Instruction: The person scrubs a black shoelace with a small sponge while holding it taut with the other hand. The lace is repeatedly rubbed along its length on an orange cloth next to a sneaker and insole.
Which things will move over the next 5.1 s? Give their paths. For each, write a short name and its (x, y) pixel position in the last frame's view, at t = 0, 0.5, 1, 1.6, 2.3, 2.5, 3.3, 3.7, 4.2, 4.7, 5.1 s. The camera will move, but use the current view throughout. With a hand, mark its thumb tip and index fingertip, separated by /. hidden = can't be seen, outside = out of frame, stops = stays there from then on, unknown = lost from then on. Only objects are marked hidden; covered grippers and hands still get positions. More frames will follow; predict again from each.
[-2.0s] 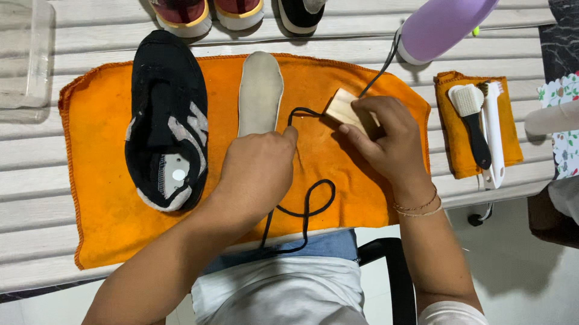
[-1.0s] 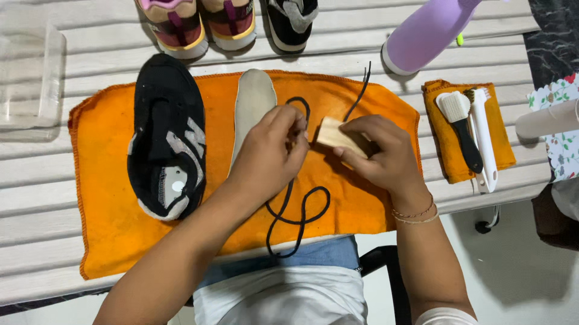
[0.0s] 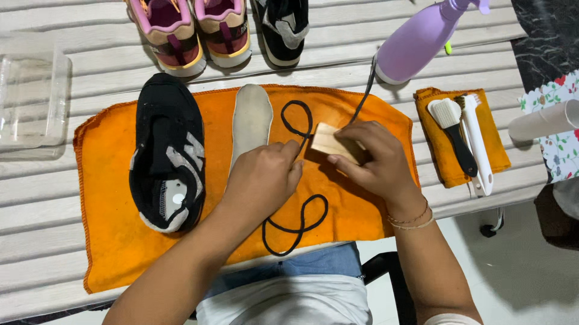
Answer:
small wooden block brush: (334, 144) (334, 142) (323, 151) (324, 152) (321, 154) (343, 126) (321, 152) (320, 153) (335, 133) (330, 143) (322, 152)
black shoelace: (299, 151) (309, 147) (306, 163) (304, 163) (306, 166) (309, 157) (309, 164) (307, 165) (309, 158) (307, 160) (305, 164)
left hand: (292, 161)/(293, 157) (303, 162)/(303, 164) (299, 171)/(299, 180) (298, 173)/(292, 184) (296, 177)/(298, 179) (296, 180)/(300, 177) (296, 178)/(300, 175) (297, 178)/(298, 175) (295, 180)/(298, 174) (295, 180)/(298, 175) (294, 180)/(294, 181)
right hand: (328, 156)/(335, 137) (327, 155)/(335, 133) (320, 161)/(324, 143) (320, 163)/(326, 144) (315, 166)/(321, 146) (337, 141)/(346, 118) (318, 164)/(322, 143) (318, 166)/(322, 146) (329, 145)/(340, 124) (325, 157)/(332, 134) (317, 164)/(322, 143)

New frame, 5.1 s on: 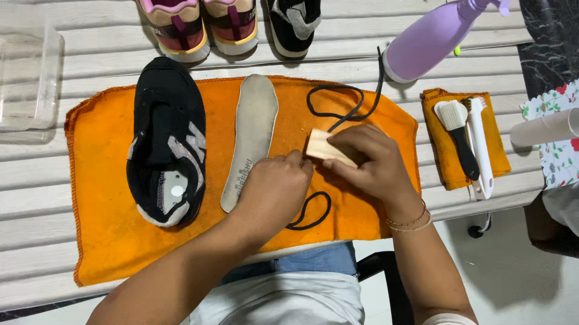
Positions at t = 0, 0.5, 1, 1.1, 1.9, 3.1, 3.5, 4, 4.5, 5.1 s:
small wooden block brush: (328, 148) (346, 127) (327, 151) (335, 136) (352, 123) (339, 139) (338, 144) (330, 150) (351, 127) (329, 152)
left hand: (298, 176)/(297, 176) (297, 178)/(301, 173) (296, 179)/(302, 171) (296, 180)/(302, 170) (293, 178)/(301, 169) (296, 178)/(301, 167) (297, 183)/(306, 165) (309, 187)/(309, 171) (311, 189)/(306, 180) (311, 188)/(306, 178)
right hand: (323, 160)/(329, 139) (340, 140)/(349, 118) (322, 164)/(327, 144) (330, 148)/(339, 127) (344, 131)/(359, 113) (331, 150)/(342, 131) (331, 156)/(341, 134) (325, 162)/(332, 144) (342, 136)/(357, 121) (324, 169)/(331, 145)

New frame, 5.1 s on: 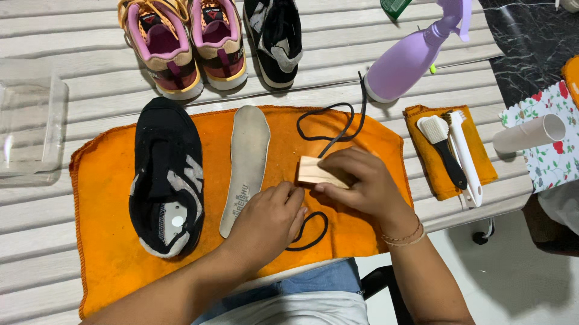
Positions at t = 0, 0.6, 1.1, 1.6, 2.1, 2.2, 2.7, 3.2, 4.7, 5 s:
small wooden block brush: (319, 172) (336, 149) (322, 168) (320, 165) (337, 148) (317, 172) (326, 155) (327, 158) (325, 164) (333, 152)
left hand: (305, 208)/(300, 199) (296, 214)/(304, 185) (297, 213)/(301, 192) stops
right hand: (315, 189)/(320, 166) (328, 157)/(340, 143) (318, 177)/(324, 160) (319, 173)/(322, 157) (328, 158)/(340, 140) (313, 182)/(320, 164) (321, 165)/(329, 147) (322, 170)/(331, 149) (321, 174)/(328, 154) (327, 164)/(337, 144)

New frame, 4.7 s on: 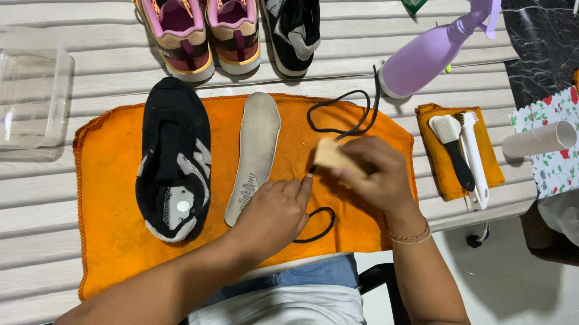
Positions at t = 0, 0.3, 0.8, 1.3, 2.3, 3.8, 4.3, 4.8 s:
small wooden block brush: (336, 158) (345, 146) (325, 169) (335, 152) (327, 167) (344, 148) (326, 168) (330, 160)
right hand: (332, 167)/(339, 148) (338, 158)/(349, 138) (320, 180)/(328, 161) (331, 165)/(339, 145) (323, 178)/(330, 160) (339, 159)/(348, 139) (322, 179)/(327, 162) (327, 171)/(333, 154)

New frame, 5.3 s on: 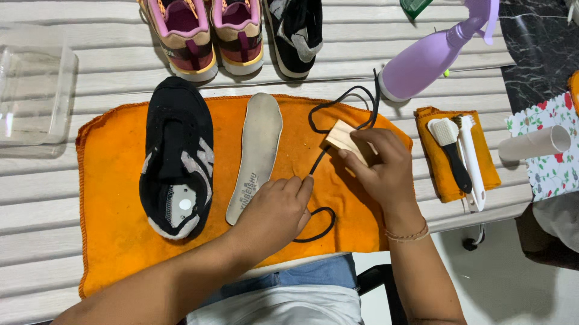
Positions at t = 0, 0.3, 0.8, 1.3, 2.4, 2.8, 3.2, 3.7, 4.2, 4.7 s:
small wooden block brush: (348, 142) (339, 149) (340, 151) (327, 163) (341, 146) (339, 149) (351, 139) (338, 153) (328, 165) (344, 144)
left hand: (305, 202)/(312, 181) (305, 202)/(311, 182) (305, 202)/(311, 184) (304, 201)/(311, 181) (305, 202)/(311, 182) (306, 202)/(311, 182) (312, 203)/(311, 181) (322, 213)/(312, 180) (318, 211)/(313, 180) (317, 212)/(312, 182)
right hand: (341, 152)/(353, 133) (334, 158)/(343, 141) (336, 162)/(345, 141) (323, 173)/(330, 155) (336, 156)/(347, 138) (334, 161)/(343, 142) (342, 149)/(357, 132) (331, 166)/(342, 145) (323, 177)/(329, 157) (338, 154)/(349, 135)

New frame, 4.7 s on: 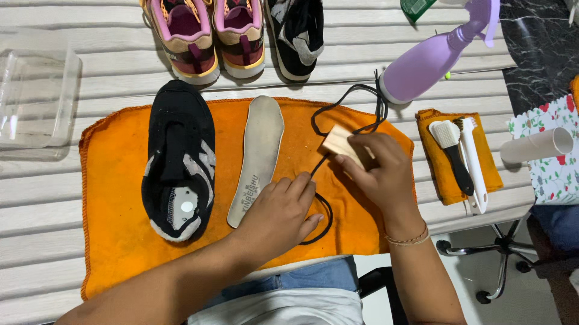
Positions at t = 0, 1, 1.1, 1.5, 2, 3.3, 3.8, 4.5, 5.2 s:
small wooden block brush: (345, 146) (341, 150) (356, 140) (355, 142) (332, 165) (348, 144) (355, 141) (352, 141) (347, 145)
right hand: (339, 156)/(351, 138) (337, 160)/(346, 140) (349, 146)/(363, 131) (347, 154)/(360, 137) (323, 177)/(332, 157) (343, 152)/(352, 134) (347, 152)/(363, 133) (342, 151)/(357, 131) (339, 156)/(350, 136)

